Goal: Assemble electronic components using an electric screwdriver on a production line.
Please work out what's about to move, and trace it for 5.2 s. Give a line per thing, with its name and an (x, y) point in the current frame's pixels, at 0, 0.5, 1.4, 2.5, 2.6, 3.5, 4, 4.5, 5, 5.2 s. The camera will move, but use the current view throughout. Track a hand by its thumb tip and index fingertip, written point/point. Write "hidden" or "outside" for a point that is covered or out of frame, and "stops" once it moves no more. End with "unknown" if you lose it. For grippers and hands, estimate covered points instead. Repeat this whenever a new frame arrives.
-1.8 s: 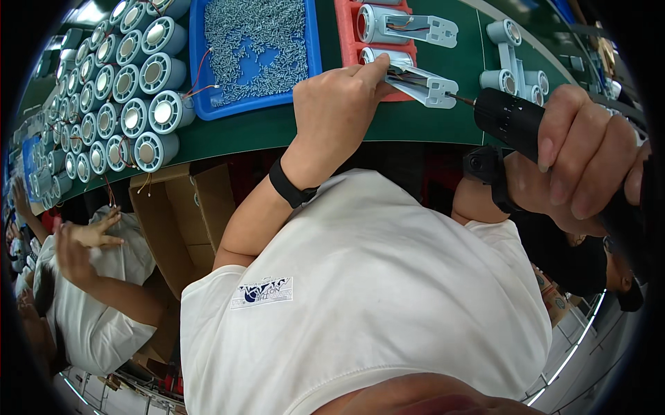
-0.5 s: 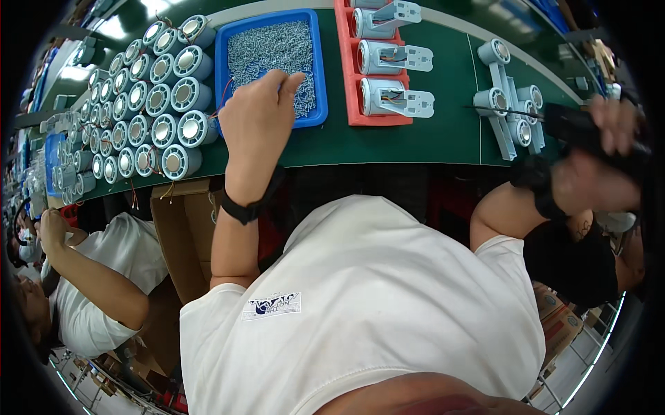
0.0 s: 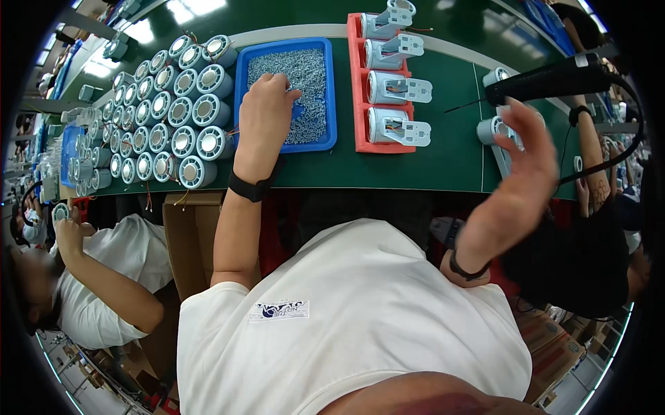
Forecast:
bunch of four assembled light blue fans: (393, 71) (384, 68) (588, 268) (558, 131) stops
red four-slot tray: (366, 88) (367, 82) (379, 86) (376, 94) (381, 97) (389, 114) (379, 120) stops
light blue wired fan head: (219, 50) (219, 50) (219, 50) (219, 50) (219, 50) (219, 50) (219, 50) (219, 50) (226, 40) (214, 15)
left hand: (296, 89)/(284, 92) (382, 147)/(369, 132) (378, 156)/(359, 145) (372, 175)/(355, 160) (368, 178)/(350, 164) (375, 197)/(359, 183) (379, 197)/(365, 182) (257, 79)/(244, 55) (227, 45)/(221, 25) (221, 15)/outside
right hand: (506, 192)/(533, 109) (376, 42)/(407, 6) (608, 251)/(609, 205) (569, 151)/(563, 150) (577, 148)/(580, 150) unknown

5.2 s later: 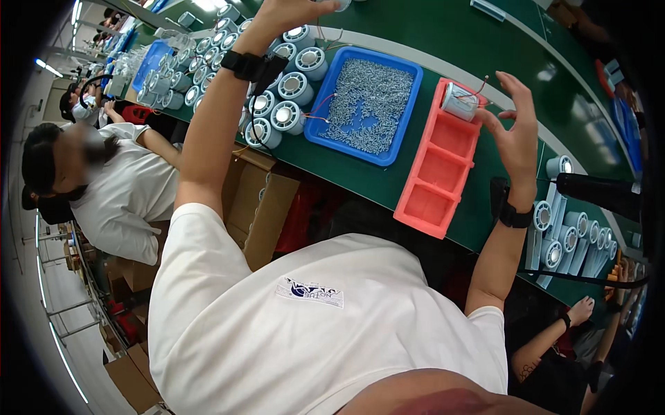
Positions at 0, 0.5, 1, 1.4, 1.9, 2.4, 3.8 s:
light blue wired fan head: (335, 4) (454, 133) (453, 135) (456, 129) stops
light blue wired fan head: (312, 62) (312, 62) (317, 52) (423, 162) (441, 161) stops
light blue wired fan head: (295, 88) (295, 88) (295, 88) (295, 88) (301, 86) (300, 53) (426, 194)
light blue wired fan head: (288, 117) (288, 117) (288, 117) (288, 117) (288, 117) (288, 117) (346, 163)
left hand: (340, 7)/outside (367, 82)/(358, 63) (324, 61)/(317, 35) (410, 189)/(423, 137) (314, 101)/(308, 68) (300, 54)/(285, 40) (346, 188)/(345, 137)
right hand: (473, 115)/(496, 74) (453, 158)/(468, 121) (452, 151)/(467, 122) (450, 197)/(472, 149) (436, 183)/(454, 146) (439, 196)/(461, 159) (429, 217)/(444, 179)

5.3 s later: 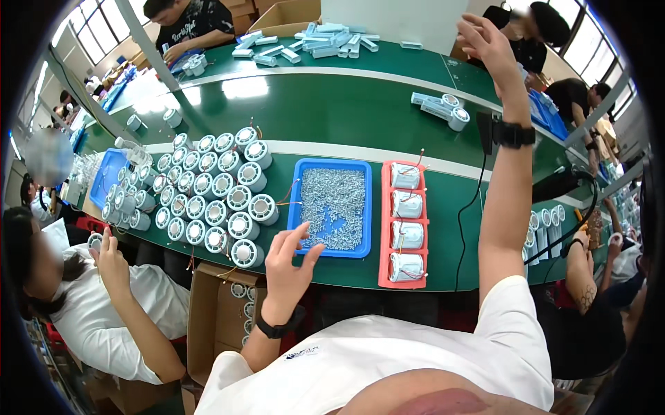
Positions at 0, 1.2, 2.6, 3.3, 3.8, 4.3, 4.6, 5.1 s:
light blue plastic handle shell: hidden (360, 52) (461, 197) (466, 171) (440, 135) (429, 134) (418, 150) (413, 153)
left hand: (321, 250)/(307, 225) (303, 249)/(281, 234) (373, 166)/(373, 150) (411, 154)/(413, 150) (408, 153)/(410, 151) (409, 159)/(410, 155) (403, 173)/(400, 153) (401, 174)/(398, 155)
right hand: (462, 26)/(464, 19) (365, 62)/(355, 50) (460, 200)/(469, 194) (484, 168)/(465, 156) (437, 151)/(438, 128) (428, 146)/(430, 130) (417, 166)/(417, 148) (418, 166)/(417, 152)

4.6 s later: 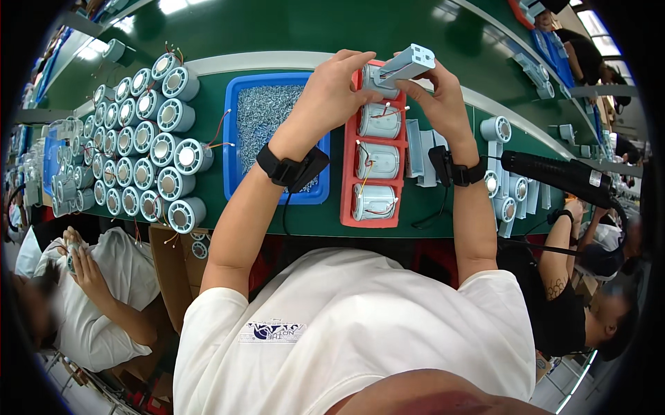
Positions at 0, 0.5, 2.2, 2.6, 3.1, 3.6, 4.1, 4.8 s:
light blue plastic handle shell: hidden hidden (452, 131) (446, 125) (464, 107) (433, 102) (435, 101) (403, 117)
left hand: (377, 90)/(374, 62) (374, 90)/(372, 64) (333, 152)/(326, 113) (375, 122)/(381, 100) (384, 115)/(388, 104) (387, 116)/(391, 111) (389, 123)/(393, 114) (374, 134)/(375, 101)
right hand: (399, 83)/(400, 60) (399, 84)/(400, 65) (457, 132)/(472, 95) (460, 117)/(466, 95) (472, 114)/(482, 86) (427, 110)/(461, 66) (430, 103)/(459, 55) (394, 127)/(402, 103)

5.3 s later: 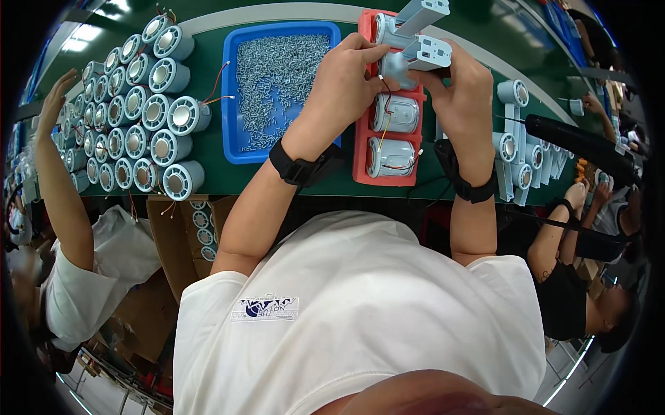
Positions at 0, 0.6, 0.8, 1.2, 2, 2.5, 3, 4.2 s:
light blue plastic handle shell: (421, 55) (409, 49) (419, 58) stops
light blue plastic handle shell: hidden hidden hidden (457, 96) (467, 92) (462, 109) (434, 106) (423, 111)
left hand: (394, 83)/(389, 47) (393, 85)/(389, 51) (379, 99)/(378, 64) (387, 125)/(397, 108) (405, 108)/(403, 103) (402, 110)/(405, 102) (384, 120)/(392, 94) (390, 129)/(390, 93)
right hand: (417, 69)/(424, 47) (413, 69)/(415, 42) (440, 95)/(453, 76) (435, 122)/(454, 102) (445, 104)/(447, 78) (437, 121)/(445, 95) (424, 118)/(432, 97) (419, 124)/(427, 108)

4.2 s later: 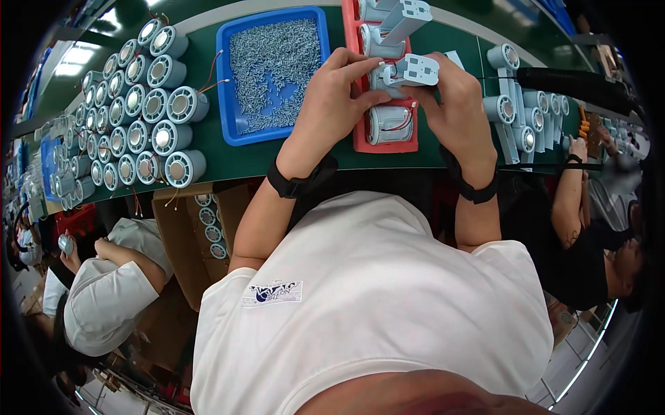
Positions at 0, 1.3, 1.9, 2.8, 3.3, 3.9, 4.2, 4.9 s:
light blue plastic handle shell: (454, 62) (448, 86) (474, 139) (433, 129) (417, 145) (406, 139) (414, 131) (414, 140)
left hand: (383, 98)/(379, 64) (397, 132)/(404, 119) (401, 133)/(406, 124) (395, 145)/(397, 123) (387, 143)/(383, 101) (386, 143)/(381, 103) (386, 139)/(379, 103) (309, 67)/(309, 53)
right hand: (411, 87)/(415, 70) (447, 88)/(460, 72) (476, 153)/(476, 94) (423, 140)/(433, 103) (416, 136)/(411, 119) (413, 136)/(405, 117) (409, 132)/(408, 109) (594, 50)/(587, 43)

